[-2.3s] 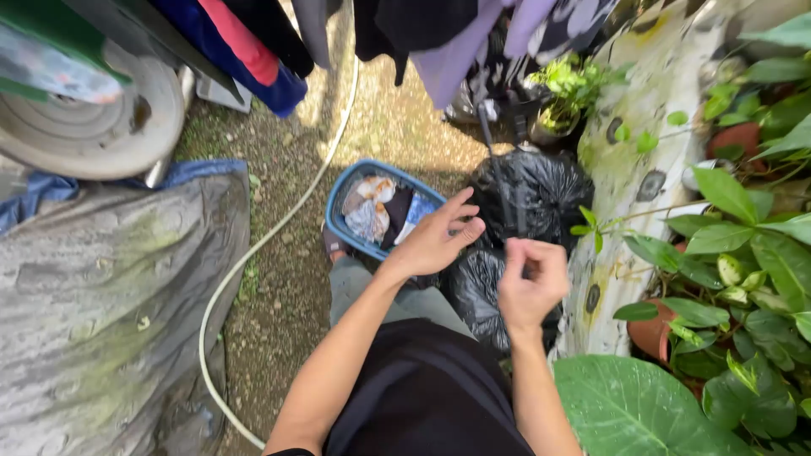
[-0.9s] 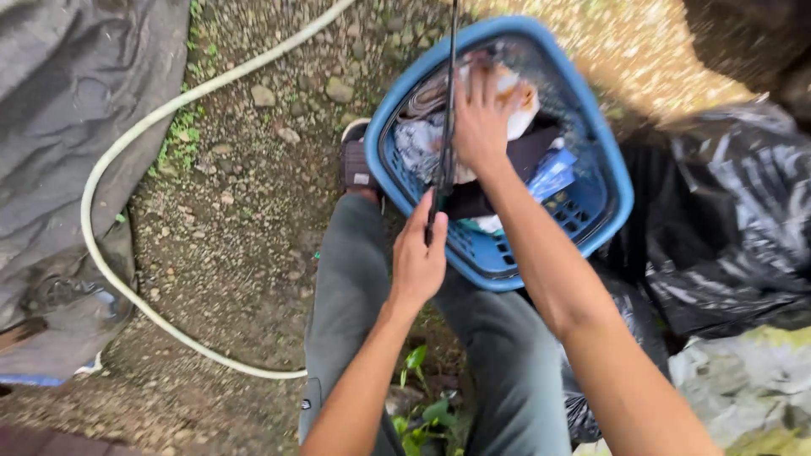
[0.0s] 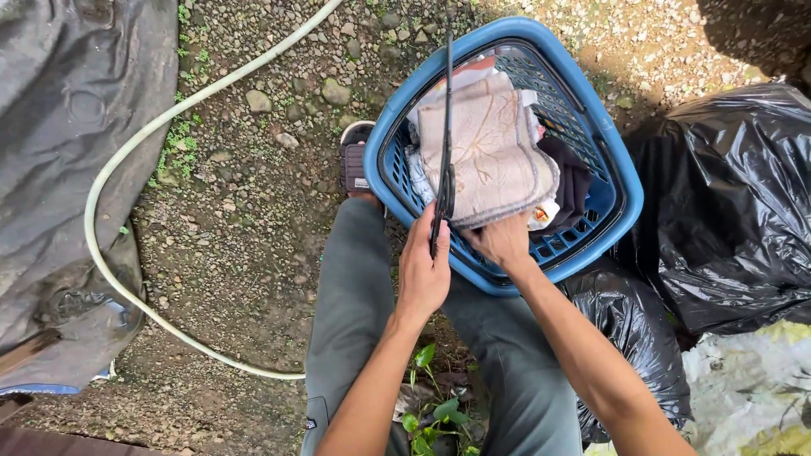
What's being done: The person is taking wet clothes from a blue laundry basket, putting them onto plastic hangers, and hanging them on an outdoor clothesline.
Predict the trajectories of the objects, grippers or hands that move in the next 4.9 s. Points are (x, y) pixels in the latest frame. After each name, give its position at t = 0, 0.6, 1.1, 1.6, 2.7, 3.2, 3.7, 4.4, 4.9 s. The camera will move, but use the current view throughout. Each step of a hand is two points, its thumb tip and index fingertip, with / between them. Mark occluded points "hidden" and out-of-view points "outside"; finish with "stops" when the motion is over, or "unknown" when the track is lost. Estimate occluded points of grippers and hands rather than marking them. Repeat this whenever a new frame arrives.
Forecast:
black plastic hanger: (447, 146) (442, 150) (466, 159) (437, 153) (454, 149) (397, 168) (538, 281) (577, 311) hidden
black garment: (570, 180) (570, 180) (570, 180) (570, 180) (497, 144) (483, 162) (493, 235) (690, 337) hidden
beige patterned cloth: (482, 149) (467, 111) (492, 104) stops
white and orange cloth: (542, 213) (527, 168) (489, 216) (488, 199) (437, 158) stops
blue and white cloth: (555, 181) (555, 181) (555, 181) (555, 181) (526, 171) (495, 164) (502, 173) stops
left hand: (443, 224)/(433, 198) (447, 234)/(454, 227) (461, 236)/(472, 234) (463, 235)/(464, 218) (482, 232)/(450, 203) (460, 237)/(438, 209) (604, 447)/(593, 375) (519, 452)/(487, 390) unknown
right hand: (451, 220)/(478, 186) (423, 152)/(435, 130) (480, 206)/(499, 186) (478, 218)/(498, 181) (482, 204)/(496, 192) (467, 234)/(493, 188) (505, 250)/(516, 223) (634, 333)/(654, 272) outside

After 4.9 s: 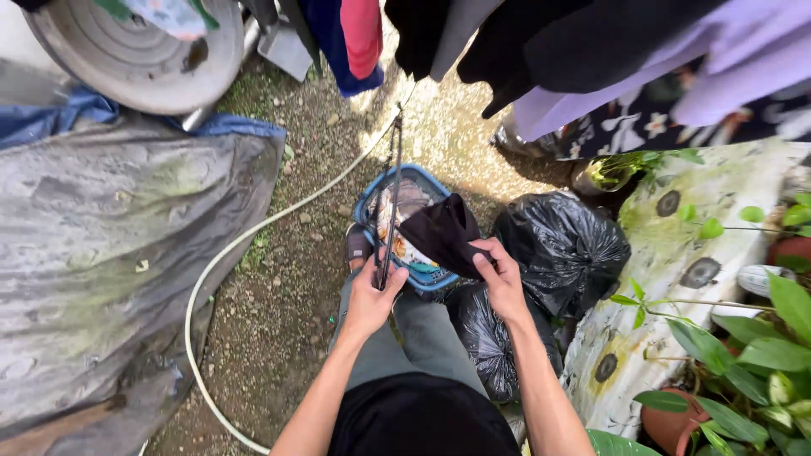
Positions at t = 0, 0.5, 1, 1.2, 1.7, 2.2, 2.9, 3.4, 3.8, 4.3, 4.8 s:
black plastic hanger: (394, 203) (380, 139) (161, 128) (206, 98) (274, 107) (267, 139) (177, 186) (198, 200) (252, 177) (257, 176) (171, 197)
black garment: (444, 234) (466, 276) (478, 293) (477, 269) (457, 270) (436, 293) (396, 279) (401, 285) (414, 277) (419, 277) (421, 260)
left hand: (407, 271)/(396, 256) (431, 257)/(408, 205) (315, 233)/(292, 186) (323, 221)/(307, 178) (386, 243)/(339, 167) (390, 272)/(379, 211) (385, 238)/(321, 185) (389, 244)/(336, 196) (392, 257)/(347, 200) (390, 255)/(350, 200) (358, 253)/(309, 196)
right hand: (474, 256)/(467, 246) (496, 268)/(504, 231) (595, 291)/(610, 282) (596, 273)/(598, 274) (518, 277)/(530, 254) (479, 247)/(470, 245) (444, 279)/(426, 273) (412, 303)/(425, 274) (449, 276)/(448, 265) (444, 284)/(452, 276) (496, 261)/(502, 259)

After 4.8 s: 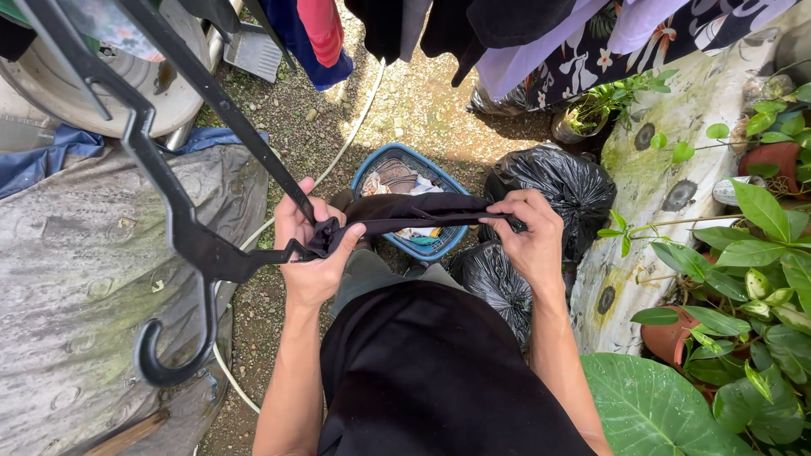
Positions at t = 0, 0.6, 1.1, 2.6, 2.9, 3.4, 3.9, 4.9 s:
black plastic hanger: (190, 203) (284, 182) (338, 162) (431, 202) (427, 175) (423, 200) (397, 211) (421, 256)
black garment: (412, 212) (426, 216) (438, 223) (454, 229) (445, 228) (449, 207) (470, 187) (466, 188)
left hand: (360, 226)/(307, 182) (384, 251)/(349, 198) (390, 249)/(368, 200) (386, 267)/(392, 238) (384, 261)/(386, 232) (375, 256)/(382, 245) (349, 283)/(355, 260) (339, 261)/(350, 243)
right hand: (484, 213)/(489, 209) (480, 218)/(488, 191) (495, 201)/(498, 189) (523, 202)/(519, 192) (509, 195)/(516, 180) (511, 183)/(508, 174) (531, 179)/(521, 170) (547, 180)/(536, 170)

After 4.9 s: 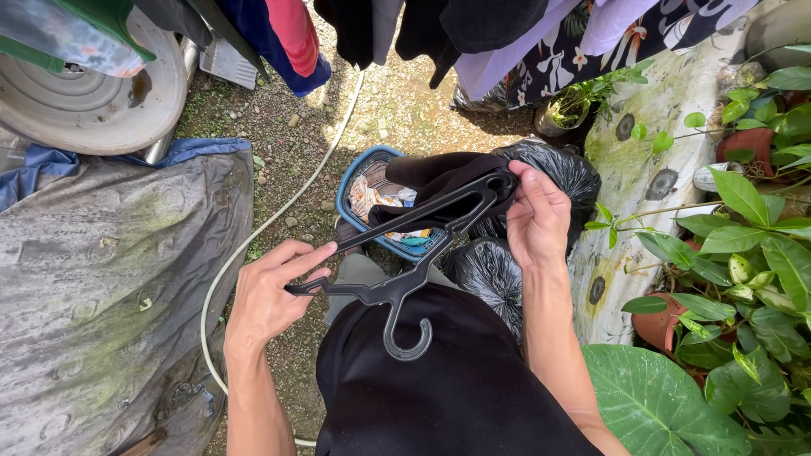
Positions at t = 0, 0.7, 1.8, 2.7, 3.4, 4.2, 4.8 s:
black plastic hanger: (408, 260) (420, 229) (429, 232) (474, 149) (461, 146) (470, 153) (471, 175)
black garment: (450, 187) (441, 162) (462, 173) (475, 201) (460, 208) stops
left hand: (324, 269)/(335, 251) (338, 256)/(348, 219) (369, 259)/(377, 239) (395, 229)/(396, 205) (366, 232)/(370, 212) (331, 210)/(323, 202) (312, 198)/(300, 191)
right hand: (529, 176)/(517, 166) (528, 144)/(525, 130) (524, 160)/(526, 140) (579, 166)/(579, 164) (574, 167)/(571, 164) (587, 182)/(577, 180) (588, 186)/(577, 187)

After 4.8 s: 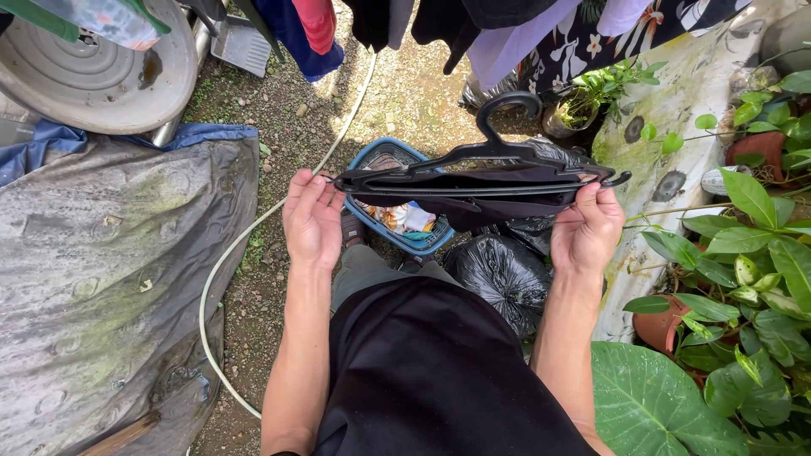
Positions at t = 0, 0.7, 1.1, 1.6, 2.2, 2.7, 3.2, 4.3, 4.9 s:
black plastic hanger: (482, 165) (497, 163) (496, 156) (491, 143) (486, 138) (511, 137) (485, 121) (465, 107) (474, 107)
black garment: (475, 198) (485, 198) (487, 201) (476, 190) (472, 183) (464, 177) (446, 187) (455, 170) (456, 168)
left hand: (321, 181)/(310, 173) (355, 196)/(363, 178) (351, 194)/(379, 188) (352, 187)/(342, 162) (388, 163)/(389, 150) (401, 157)/(403, 137) (375, 148)/(373, 128) (360, 151)/(355, 130) (365, 151)/(358, 129)
right hand: (599, 182)/(587, 183) (612, 185)/(604, 185) (609, 179)/(602, 183) (601, 180)/(597, 180) (580, 167)/(584, 164) (456, 199)/(465, 170) (467, 196)/(457, 207) (460, 209)/(459, 196) (464, 204)/(459, 191)

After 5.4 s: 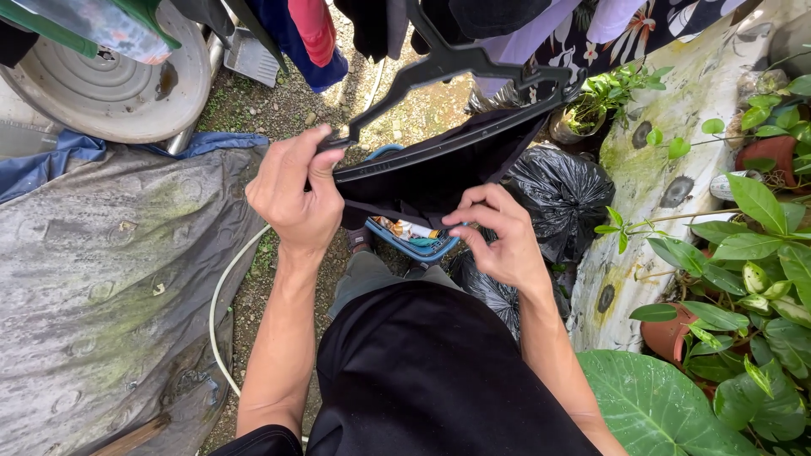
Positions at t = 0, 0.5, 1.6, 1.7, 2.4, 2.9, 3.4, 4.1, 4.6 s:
black plastic hanger: (450, 89) (443, 56) (531, 291) (523, 294) (519, 312) (409, 153) (378, 198) outside outside
black garment: (437, 177) (456, 177) (448, 189) (462, 187) (477, 188) (394, 200) (358, 224) (318, 325) (336, 129)
left hand: (338, 145)/(329, 124) (311, 116)/(302, 101) (429, 299)/(436, 302) (419, 301)/(423, 305) (399, 301)/(398, 307) (331, 210)/(331, 215) (334, 308)/(312, 241) (370, 112)/(325, 38) outside
right hand: (447, 224)/(445, 219) (463, 246)/(463, 247) (585, 173)/(513, 136) (577, 181)/(504, 140) (504, 207)/(502, 187) (471, 150)/(498, 121) (447, 89)/(430, 58) outside outside

